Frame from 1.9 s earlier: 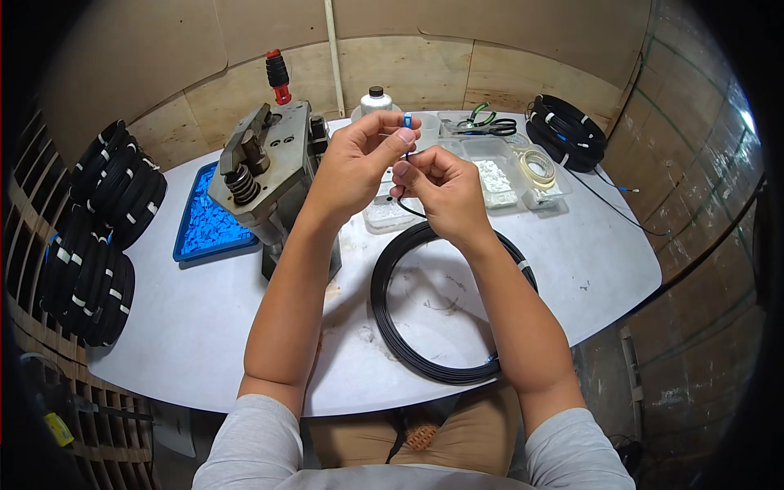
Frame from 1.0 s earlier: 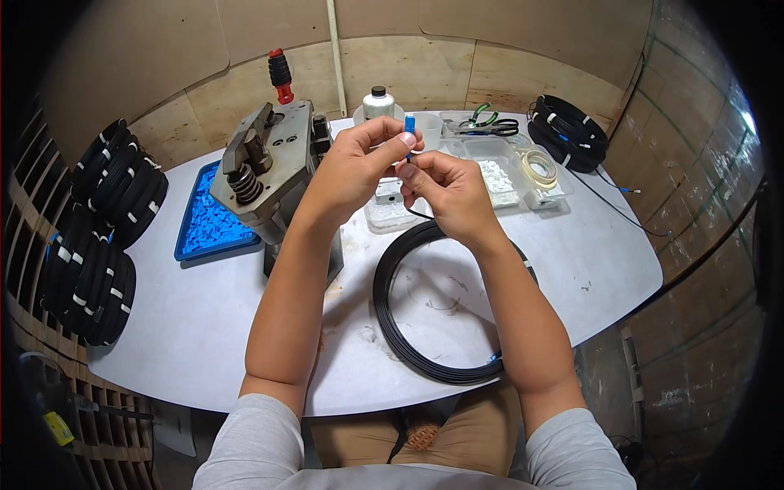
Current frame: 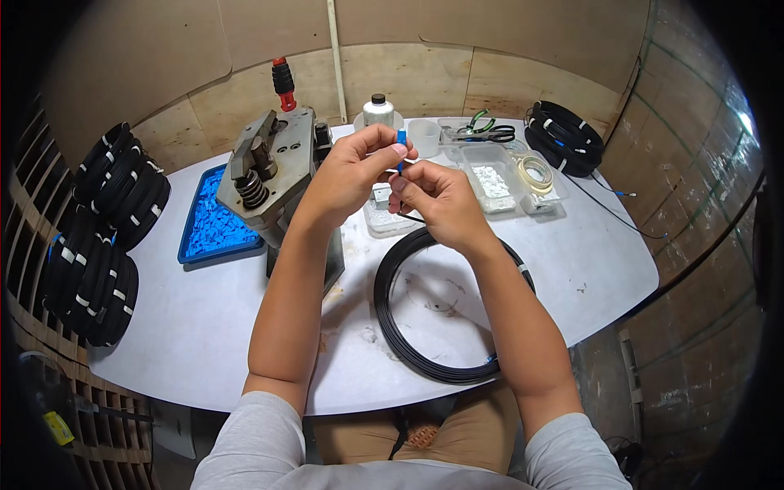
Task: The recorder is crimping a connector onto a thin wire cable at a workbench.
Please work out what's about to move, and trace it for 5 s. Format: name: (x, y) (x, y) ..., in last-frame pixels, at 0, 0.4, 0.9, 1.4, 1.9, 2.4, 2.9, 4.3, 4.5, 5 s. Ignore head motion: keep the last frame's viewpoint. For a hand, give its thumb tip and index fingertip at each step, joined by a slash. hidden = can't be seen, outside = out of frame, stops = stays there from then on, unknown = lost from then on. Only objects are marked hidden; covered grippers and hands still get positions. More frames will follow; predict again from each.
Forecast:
black cable end with blue connector: (402, 141) (424, 164) (423, 203) (416, 214) (411, 222) (412, 221) (422, 237) (413, 223) stops
left hand: (402, 148)/(409, 148) (424, 173)/(425, 175) (428, 210)/(434, 210) (413, 224)/(426, 224) (404, 229)/(417, 221) (409, 233)/(411, 220) (424, 248)/(421, 236) (408, 231)/(418, 226) stops
right hand: (397, 182)/(394, 189) (414, 215)/(407, 207) (429, 269)/(424, 238) (415, 255)/(414, 255) (413, 258)/(410, 256) (415, 258)/(412, 260) (413, 258)/(411, 248) (415, 256)/(414, 257) stops

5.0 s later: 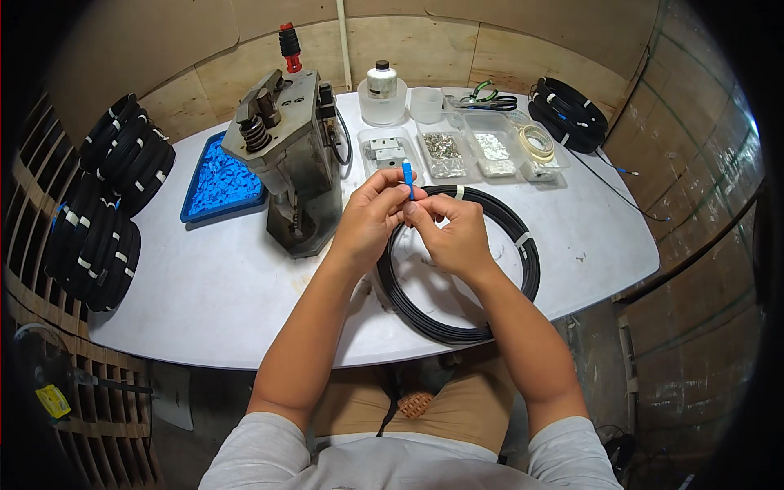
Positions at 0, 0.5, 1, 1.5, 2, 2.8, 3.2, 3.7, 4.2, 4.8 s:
black cable end with blue connector: (408, 176) (407, 177) (407, 177) (407, 177) (408, 177) (407, 176) (408, 176) (409, 177) (409, 176) (420, 187)
left hand: (401, 182)/(412, 176) (399, 180)/(413, 177) (398, 180)/(413, 178) (398, 181)/(413, 177) (397, 179)/(413, 177) (398, 182)/(413, 178) (398, 180)/(412, 176) (400, 177)/(414, 174) (405, 182)/(415, 175) (418, 199)/(417, 180)

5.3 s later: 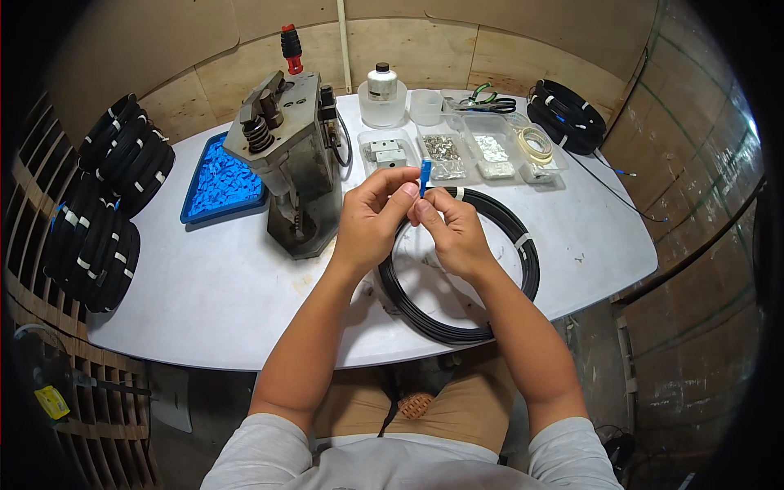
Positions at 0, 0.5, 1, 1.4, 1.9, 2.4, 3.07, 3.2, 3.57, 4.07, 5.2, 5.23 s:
black cable end with blue connector: (425, 174) (410, 176) (410, 177) (409, 176) (410, 176) (410, 174) (411, 178) (410, 176) (409, 176) (428, 166) (419, 170) (419, 170)
left hand: (414, 187)/(420, 178) (408, 186)/(417, 178) (407, 188)/(416, 180) (408, 184)/(415, 179) (409, 184)/(416, 180) (406, 186)/(415, 180) (409, 189)/(418, 185) (408, 188)/(417, 184) (404, 184)/(415, 180) (390, 162)/(391, 157) (376, 178)/(378, 170) (375, 178)/(377, 171)

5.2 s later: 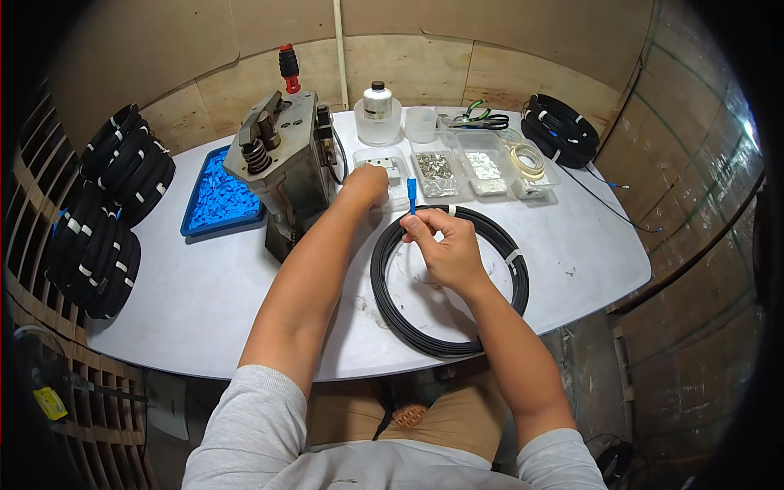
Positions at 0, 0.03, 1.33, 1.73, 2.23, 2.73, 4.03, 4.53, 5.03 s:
small translucent dust cap: hidden hidden (395, 160) (404, 152) (412, 169) (415, 177) (421, 174) stops
left hand: (372, 195)/(374, 188) (372, 196)/(373, 189) (389, 164)/(392, 159) (395, 150)/(402, 142) (403, 163)/(409, 157) (408, 171)/(414, 166) (415, 185)/(421, 167) (417, 186)/(423, 166) (421, 193)/(423, 167)

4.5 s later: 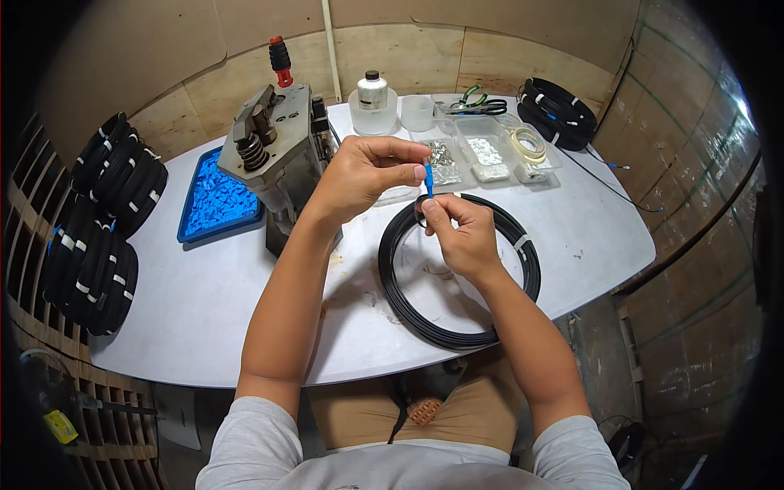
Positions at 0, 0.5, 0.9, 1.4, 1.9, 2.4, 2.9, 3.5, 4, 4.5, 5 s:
black cable end with blue connector: (429, 178) (429, 175) (431, 175) (432, 173) (430, 173) (432, 171) (430, 173) (431, 174) (434, 161) (394, 121) (396, 131)
small translucent dust cap: (428, 162) (429, 158) (431, 160) (430, 157) (430, 158) (431, 155) (429, 158) (431, 158) (435, 146) (393, 106) (396, 116)
left hand: (422, 173)/(426, 152) (427, 181)/(427, 154) (427, 180)/(427, 156) (430, 183)/(429, 163) (426, 186)/(427, 177) (426, 180)/(427, 175) (426, 184)/(427, 175) (428, 179)/(427, 177) (431, 169)/(432, 170) (394, 130)/(398, 128) (394, 132)/(400, 138)
right hand: (426, 204)/(422, 210) (427, 203)/(422, 210) (427, 202)/(420, 208) (426, 201)/(418, 205) (427, 202)/(420, 206) (427, 200)/(418, 200) (426, 203)/(418, 203) (425, 201)/(419, 202) (423, 194)/(415, 197) (392, 161)/(387, 169) (395, 171)/(391, 175)

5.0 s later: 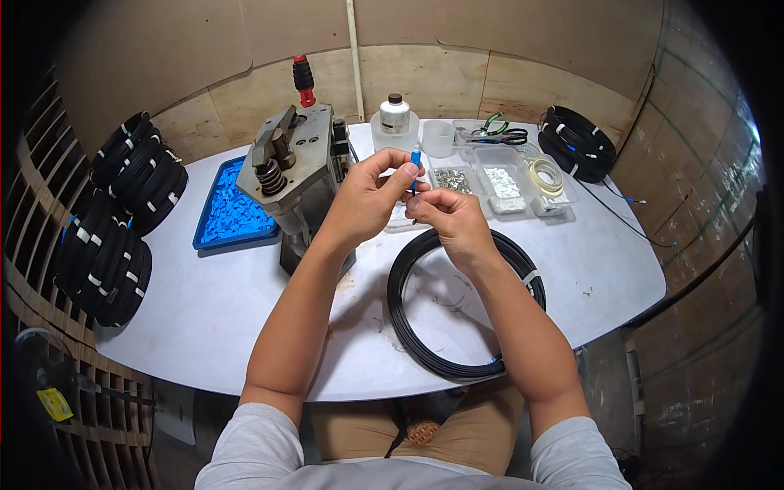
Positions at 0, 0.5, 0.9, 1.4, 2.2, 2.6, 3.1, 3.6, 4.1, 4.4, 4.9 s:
right hand: (412, 203)/(408, 206) (416, 200)/(412, 201) (416, 203)/(412, 202) (417, 203)/(413, 203) (419, 202)/(414, 203) (419, 203)/(414, 205) (420, 197)/(417, 198) stops

